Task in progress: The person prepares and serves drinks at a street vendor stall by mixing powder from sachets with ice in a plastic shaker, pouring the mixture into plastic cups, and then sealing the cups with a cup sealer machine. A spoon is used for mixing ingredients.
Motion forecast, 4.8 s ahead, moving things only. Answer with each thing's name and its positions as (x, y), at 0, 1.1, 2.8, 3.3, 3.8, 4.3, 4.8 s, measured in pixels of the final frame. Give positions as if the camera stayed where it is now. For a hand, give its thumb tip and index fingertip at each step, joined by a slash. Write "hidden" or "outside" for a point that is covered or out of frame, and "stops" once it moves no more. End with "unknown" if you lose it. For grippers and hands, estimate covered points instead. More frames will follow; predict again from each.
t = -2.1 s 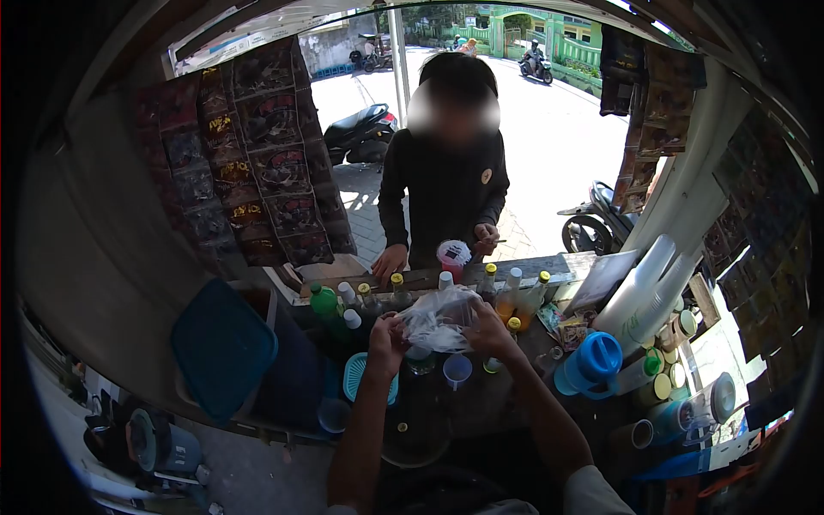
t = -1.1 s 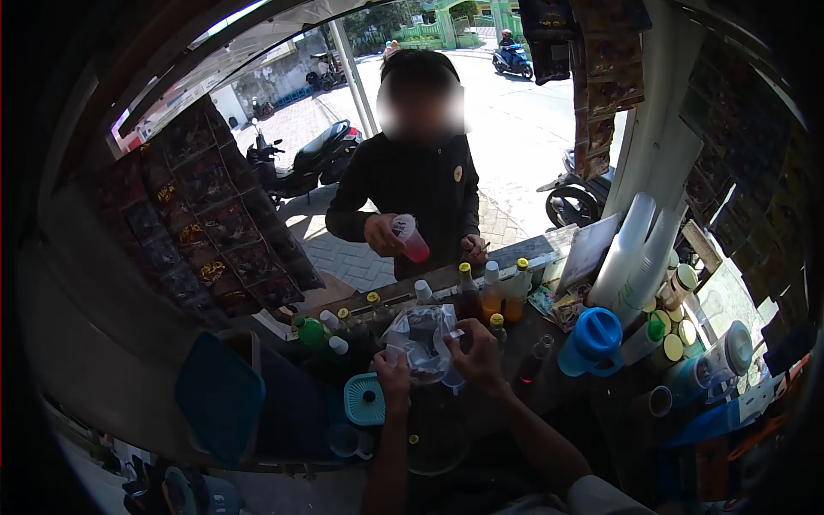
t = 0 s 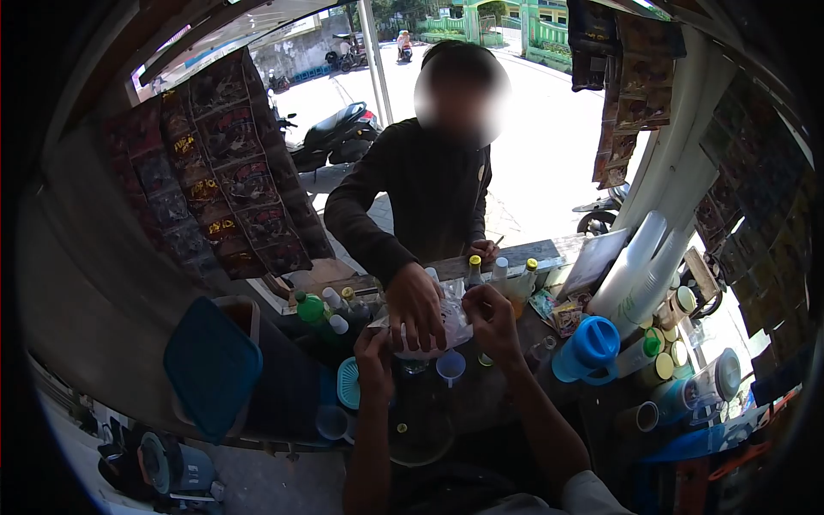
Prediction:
clear plastic bag: (440, 327) (424, 324) (502, 225) stops
sealed cup of red drink: hidden (427, 333) (502, 232) stops
yellow bottle cap: (402, 427) (402, 427) hidden (533, 374) hidden hidden hidden
left hand: (383, 330)/(387, 326) (401, 296)/(392, 293) outside (438, 435)/(435, 417) (551, 363)/(539, 341) (551, 357)/(540, 337) (557, 345)/(549, 334)
right hand: (469, 299)/(470, 299) (425, 282)/(426, 263) (403, 442)/(396, 430) (531, 387)/(535, 371) (552, 350)/(549, 342) (548, 353)/(543, 345) (565, 338)/(550, 326)

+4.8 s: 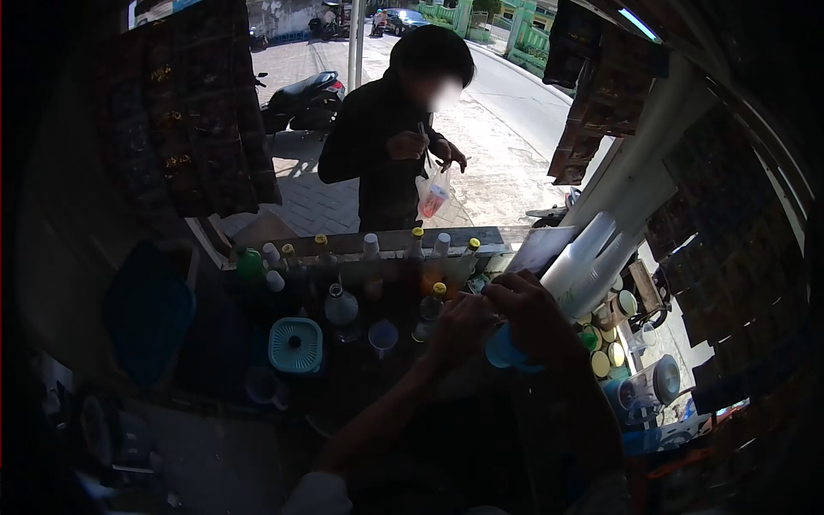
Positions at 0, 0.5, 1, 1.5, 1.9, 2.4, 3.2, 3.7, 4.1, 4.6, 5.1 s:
glass bottle of red syrup: (471, 322) (361, 385) (342, 395) (341, 396) (347, 397) (346, 396) (344, 399) (338, 247) (337, 237) (349, 271) (349, 268)
yellow bottle cap: hidden hidden hidden hidden (334, 389) (336, 386) (342, 380) (333, 152) (334, 177) (340, 243) (340, 236)
left hand: (494, 320)/(487, 308) (378, 381)/(371, 369) (355, 392)/(343, 381) (354, 396)/(342, 382) (355, 398)/(348, 376) (346, 395)/(351, 379) (328, 413)/(315, 388) (311, 447)/(309, 441) (298, 455)/(296, 451) (299, 477)/(299, 475) (299, 487)/(298, 485)
right hand: (502, 310)/(488, 296) (385, 377)/(365, 360) (351, 396)/(335, 377) (338, 396)/(347, 382) (345, 396)/(353, 379) (335, 388)/(355, 378) (335, 379)/(359, 376) (330, 162)/(365, 165) (330, 184)/(354, 184) (335, 246)/(352, 245) (333, 242)/(354, 241)

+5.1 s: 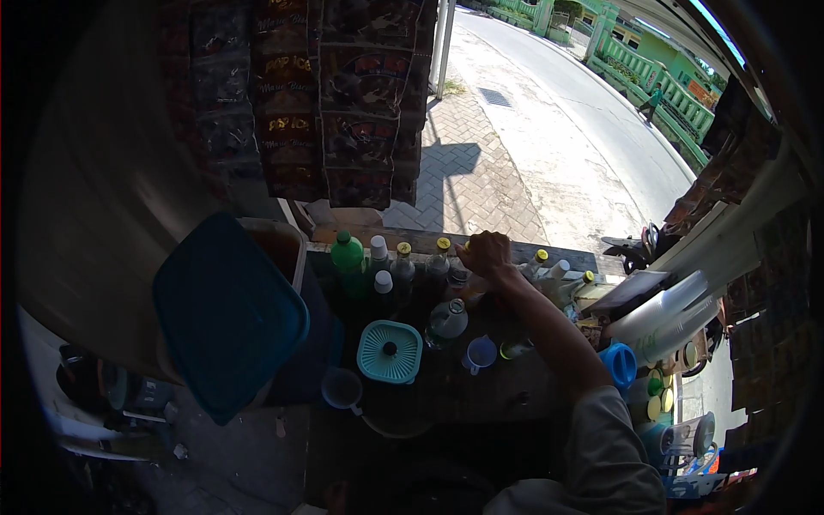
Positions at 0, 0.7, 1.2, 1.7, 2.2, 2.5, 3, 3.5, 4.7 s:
clear Sprite bottle: (447, 323) (447, 323) (447, 323) (448, 325) (451, 369) (457, 393) (462, 392) (453, 397) (460, 389)
dark bottle cap: (389, 348) (406, 333) (420, 321) hidden hidden hidden hidden hidden hidden
left hand: (344, 482)/(342, 480) (445, 347)/(427, 313) (424, 328)/(423, 316) (458, 304)/(457, 290) (467, 360)/(465, 346) (471, 389)/(468, 374) (473, 402)/(461, 379) (470, 399)/(461, 381) (468, 397)/(465, 382)
right hand: (455, 249)/(474, 251) (501, 439)/(504, 440) (530, 445)/(529, 446) (524, 451)/(524, 451) (519, 456)/(519, 456) (501, 415)/(504, 407) (465, 395)/(461, 379) (467, 395)/(463, 374) (470, 407)/(485, 386)

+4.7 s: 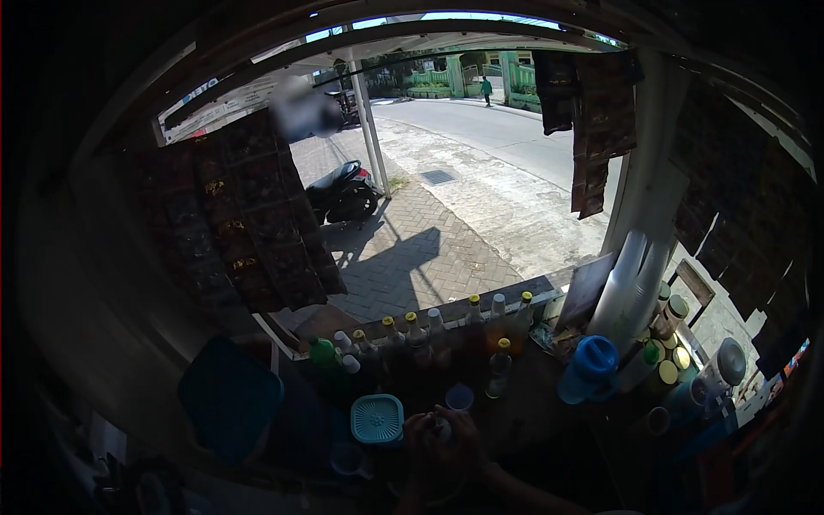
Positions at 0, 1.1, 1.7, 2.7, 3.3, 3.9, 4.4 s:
clear Sprite bottle: (439, 430) (428, 444) (431, 444) (436, 447) (418, 428) (297, 339) (325, 376)
left hand: (439, 431)/(430, 419) (442, 430)/(418, 417) (450, 442)/(433, 418) (434, 435)/(426, 425) (423, 487)/(410, 472) outside/(398, 512) outside
right hand: (434, 435)/(439, 414) (430, 434)/(425, 412) (427, 435)/(430, 423) (437, 443)/(428, 432) (399, 402)/(416, 400) (267, 284)/(292, 284) (299, 352)/(313, 349)

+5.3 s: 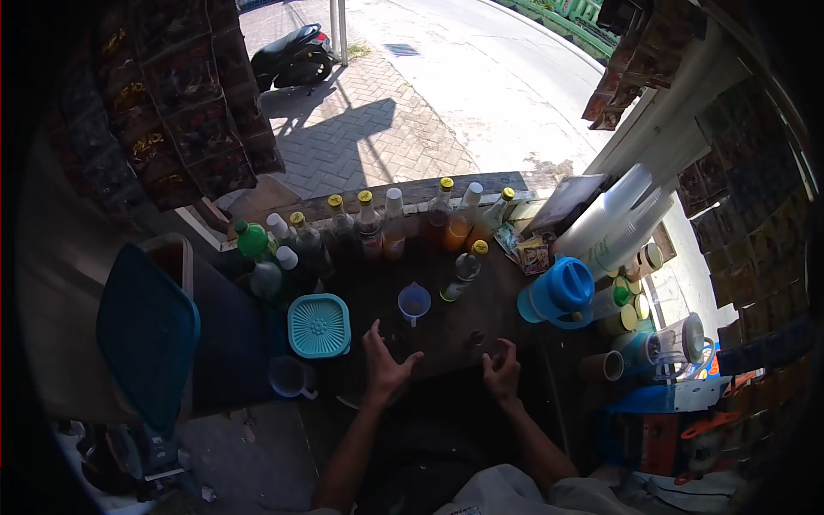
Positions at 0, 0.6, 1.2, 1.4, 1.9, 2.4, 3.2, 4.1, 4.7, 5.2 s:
small translucent measuring cup: (413, 303) (387, 385) (370, 407) (378, 368) (380, 356) (380, 356) (379, 358) (395, 270) stops
small shot glass: (475, 340) (437, 321) (345, 282) stops
yellow-capped bottle of green syrup: (463, 272) (463, 272) (463, 272) (463, 272) (442, 269) (414, 227) (417, 219) stops
square teal ribbed lid: (318, 324) (318, 324) (318, 324) (318, 324) (318, 324) (318, 324) (318, 324) (381, 357) (392, 360) (404, 344)
square translucent container with spoon: (337, 343) (337, 343) (337, 343) (337, 343) (337, 343) (337, 343) (337, 343) (380, 370) (383, 372) (385, 363)
left hand: (420, 354)/(378, 321) (406, 390)/(371, 361) (389, 413)/(351, 388) (394, 379)/(364, 352) (405, 387)/(364, 362) (375, 404)/(350, 388) (326, 365)/(334, 364) (373, 389)/(364, 387) (389, 373)/(364, 346) (409, 382)/(386, 351)
right hand: (487, 352)/(499, 339) (430, 324)/(434, 315) (358, 298)/(361, 283) (402, 318)/(410, 309) (430, 284)/(450, 266) (412, 252)/(421, 245) (381, 371)/(397, 326) (398, 320)/(421, 288) (392, 394)/(384, 372) (407, 364)/(408, 344)

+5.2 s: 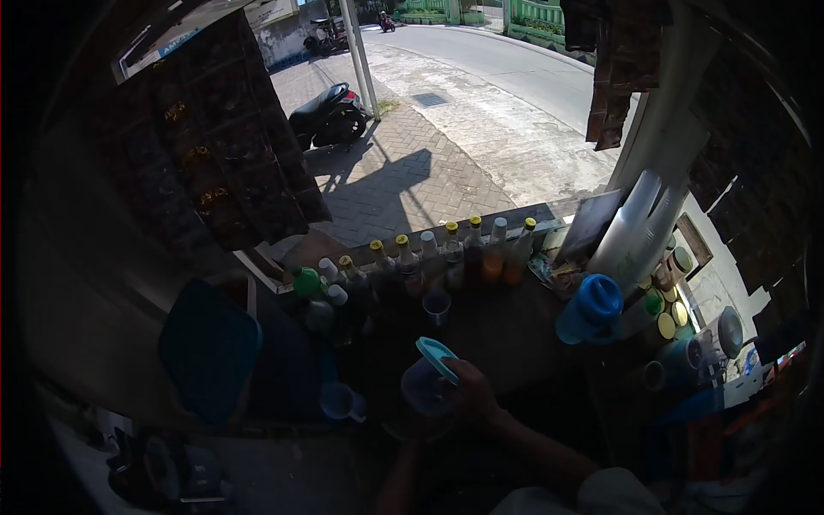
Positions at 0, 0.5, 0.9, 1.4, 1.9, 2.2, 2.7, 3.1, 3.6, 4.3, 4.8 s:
square teal ribbed lid: (439, 359) (495, 364) (492, 356) (470, 346) stops
blue lidded pitcher: (590, 309) (590, 309) (590, 309) (589, 308) (545, 325) (498, 353) (474, 369) (469, 374) (480, 367) (565, 323) (557, 322)
left hand: (450, 403)/(429, 375) (450, 401)/(432, 377) (456, 395)/(433, 373) (418, 443)/(406, 434) (392, 493)/(387, 493) (388, 509)/(384, 508) (381, 503)/(377, 502) (384, 498)/(381, 497) (387, 485)/(385, 484) (408, 441)/(408, 439) (422, 406)/(419, 408)
right hand: (444, 380)/(445, 363) (527, 364)/(516, 367) (511, 376)/(511, 371) (624, 314)/(616, 317) (578, 302)/(580, 318) (510, 335)/(538, 339) (476, 361)/(511, 359) (467, 366)/(504, 370) (494, 349)/(519, 357) (606, 329)/(592, 330) (563, 344)/(569, 342)

